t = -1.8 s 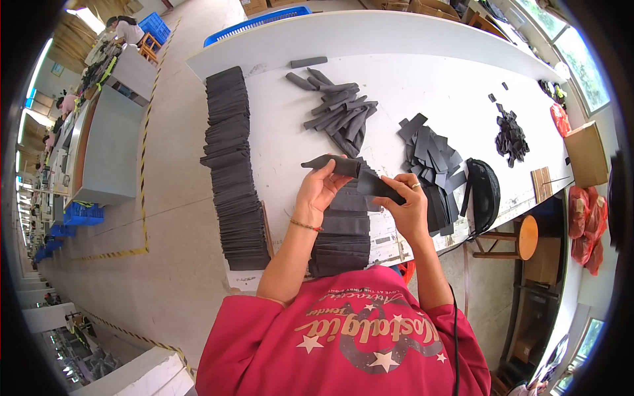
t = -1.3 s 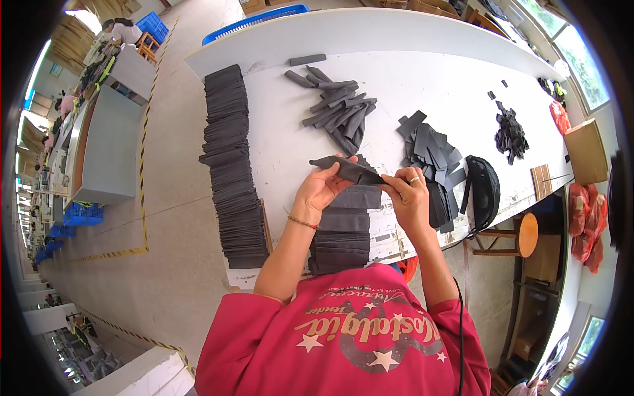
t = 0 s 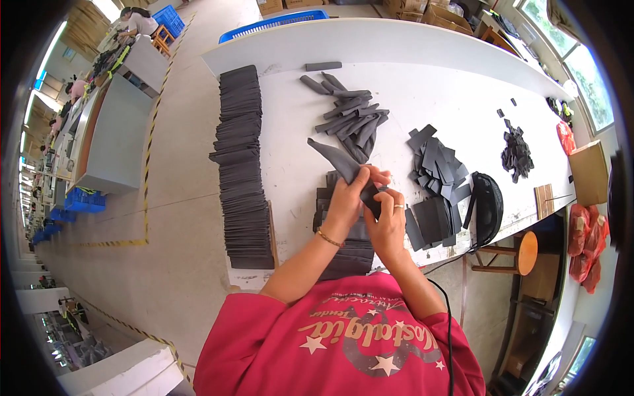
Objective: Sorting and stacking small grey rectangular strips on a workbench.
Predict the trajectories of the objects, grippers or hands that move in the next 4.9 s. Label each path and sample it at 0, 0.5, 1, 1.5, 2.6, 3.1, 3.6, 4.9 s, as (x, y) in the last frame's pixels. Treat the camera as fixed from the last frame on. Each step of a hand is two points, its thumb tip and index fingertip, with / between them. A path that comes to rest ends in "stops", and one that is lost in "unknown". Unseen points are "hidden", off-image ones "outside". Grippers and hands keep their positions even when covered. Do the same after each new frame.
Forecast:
grey fabric sleeve: (343, 163) (339, 173) (342, 176) (340, 178) (340, 181) (335, 181) (334, 175) (362, 207)
left hand: (366, 168)/(377, 169) (357, 171)/(370, 173) (347, 165)/(363, 166) (347, 169)/(362, 170) (349, 175)/(364, 174) (343, 174)/(361, 172) (336, 166)/(355, 161) (334, 153)/(334, 153)
right hand: (368, 206)/(378, 195) (368, 207)/(375, 197) (372, 208)/(378, 205) (371, 208)/(376, 205) (371, 209)/(374, 206) (367, 208)/(371, 204) (369, 188)/(369, 193) (405, 234)/(412, 231)

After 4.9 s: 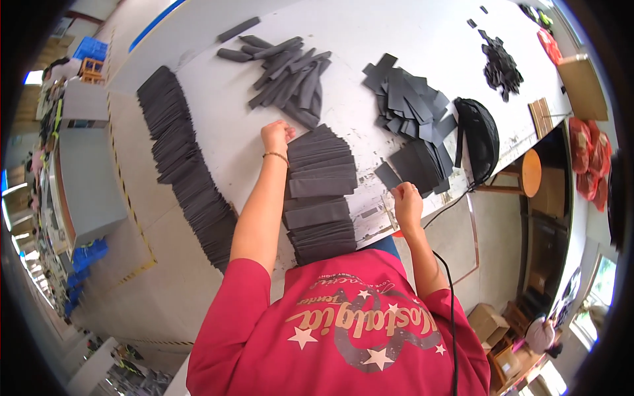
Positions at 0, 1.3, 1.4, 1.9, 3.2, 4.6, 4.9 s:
grey fabric sleeve: (300, 116) (296, 160) (297, 160) (303, 162) (285, 172) (279, 176) (291, 177)
flat dark insert strip: (388, 177) (348, 189) (348, 189) (338, 181) hidden hidden hidden
left hand: (285, 121)/(286, 120) (298, 151)/(302, 148) (299, 151)/(302, 148) (312, 156)/(305, 149) (279, 155)/(293, 141) (270, 166)/(291, 144) (252, 164)/(265, 153)
right hand: (390, 192)/(398, 187) (354, 199)/(353, 182) (354, 199)/(353, 184) (355, 190)/(349, 178) (339, 192)/(343, 188) (324, 173)/(325, 177) (329, 181)/(334, 168)

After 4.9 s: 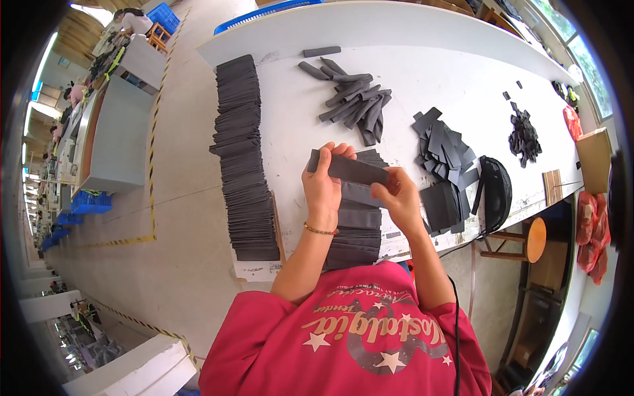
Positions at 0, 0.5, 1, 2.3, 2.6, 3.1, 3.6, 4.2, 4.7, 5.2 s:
grey fabric sleeve: (349, 169) (330, 157) (355, 181) (361, 200) (361, 200) (361, 200) (361, 200) hidden hidden hidden
grey fabric sleeve: hidden hidden hidden (328, 111) (326, 136) (333, 152) (342, 160) (336, 162) stops
flat dark insert strip: hidden hidden hidden (403, 215) (425, 199) (378, 185) (370, 176) (374, 193) hidden hidden
left hand: (324, 148)/(333, 145) (301, 142)/(310, 136) (319, 157)/(327, 156) (328, 112)/(325, 111) (328, 130)/(331, 133) (331, 148)/(337, 149) (343, 156)/(347, 155) (357, 161)/(368, 158) (352, 160)/(366, 159) (360, 166)/(375, 164)
right hand: (378, 180)/(384, 172) (393, 182)/(395, 177) (380, 178)/(380, 180) (407, 230)/(410, 221) (423, 211)/(427, 208) (376, 196)/(379, 178) (383, 187)/(380, 175) (373, 198)/(378, 181) (361, 194)/(366, 185) (371, 191)/(374, 188)

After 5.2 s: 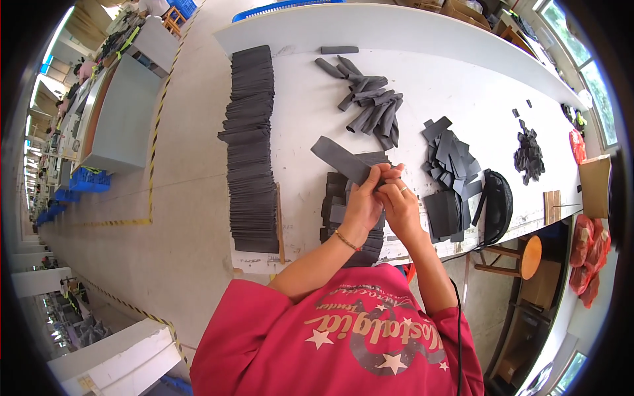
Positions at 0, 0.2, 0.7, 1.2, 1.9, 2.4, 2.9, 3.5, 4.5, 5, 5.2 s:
grey fabric sleeve: (347, 163) (349, 166) (345, 163) (343, 164) (330, 156) (352, 179) (371, 202) (368, 203) (368, 203) (368, 203) hidden
grey fabric sleeve: hidden hidden hidden hidden hidden hidden hidden (347, 115) (348, 155) (361, 163) (350, 155)
flat dark insert strip: hidden hidden hidden hidden hidden hidden hidden (425, 213) (395, 192) (394, 181) (391, 186)
left hand: (373, 167)/(387, 167) (357, 155)/(371, 153) (354, 155)/(369, 152) (350, 155)/(365, 151) (325, 143)/(344, 138) (326, 153)/(338, 149) (318, 153)/(325, 152) (356, 126)/(350, 123) (354, 152)/(358, 152) (372, 164)/(376, 160) (379, 161)/(383, 156)
right hand: (380, 193)/(384, 190) (382, 196)/(386, 193) (381, 191)/(385, 190) (378, 192)/(381, 189) (385, 178)/(382, 175) (378, 197)/(384, 192) (392, 214)/(395, 212) (424, 225)/(435, 217) (392, 203)/(403, 185) (399, 191)/(404, 182) (383, 190)/(397, 174)

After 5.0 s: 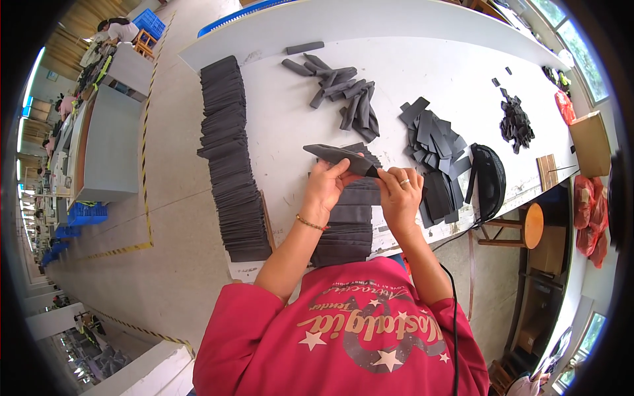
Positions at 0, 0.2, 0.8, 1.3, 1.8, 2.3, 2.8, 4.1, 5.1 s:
grey fabric sleeve: (339, 157) (325, 151) (323, 158) (331, 160) (329, 157) (326, 158) (320, 158) (355, 195) (355, 195)
grey fabric sleeve: hidden hidden hidden hidden hidden hidden hidden (317, 99) (311, 144)
flat dark insert strip: hidden (412, 190) (412, 190) hidden hidden hidden hidden (400, 183) (395, 188)
left hand: (347, 158)/(351, 152) (352, 154)/(356, 148) (342, 154)/(359, 155) (329, 143)/(345, 139) (337, 151)/(354, 148) (335, 149)/(350, 146) (318, 144)/(337, 135) (312, 96)/(306, 93) (310, 140)/(319, 141)
right hand: (379, 181)/(382, 171) (361, 183)/(372, 164) (361, 194)/(367, 184) (371, 190)/(376, 186) (363, 185)/(367, 182) (360, 181)/(363, 177) (364, 173)/(364, 174) (401, 206)/(402, 189) (407, 193)/(418, 189)

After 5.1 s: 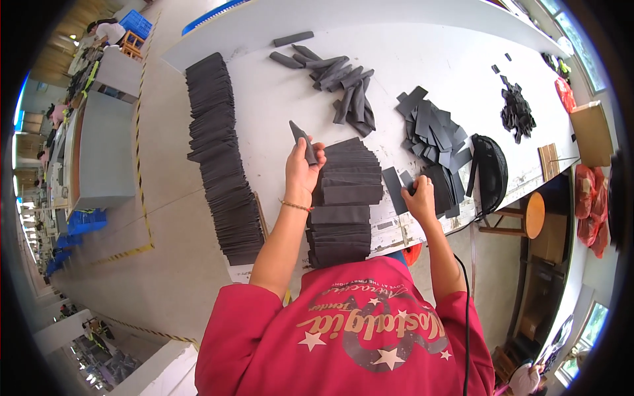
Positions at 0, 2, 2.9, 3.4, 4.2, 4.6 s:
grey fabric sleeve: (303, 143) (317, 156) (316, 161) (320, 162) (317, 163) (311, 159)
flat dark insert strip: (408, 182) (357, 190) hidden hidden hidden hidden
left hand: (301, 138)/(311, 139) (336, 155)/(346, 155) (341, 156)/(358, 165) (328, 150)/(344, 148) (325, 153)/(341, 149) (317, 147)/(335, 139)
right hand: (406, 188)/(417, 184) (357, 202)/(363, 188) (355, 197)/(359, 184) (364, 187)/(363, 182) (356, 182)/(354, 178) (344, 176)/(347, 173)

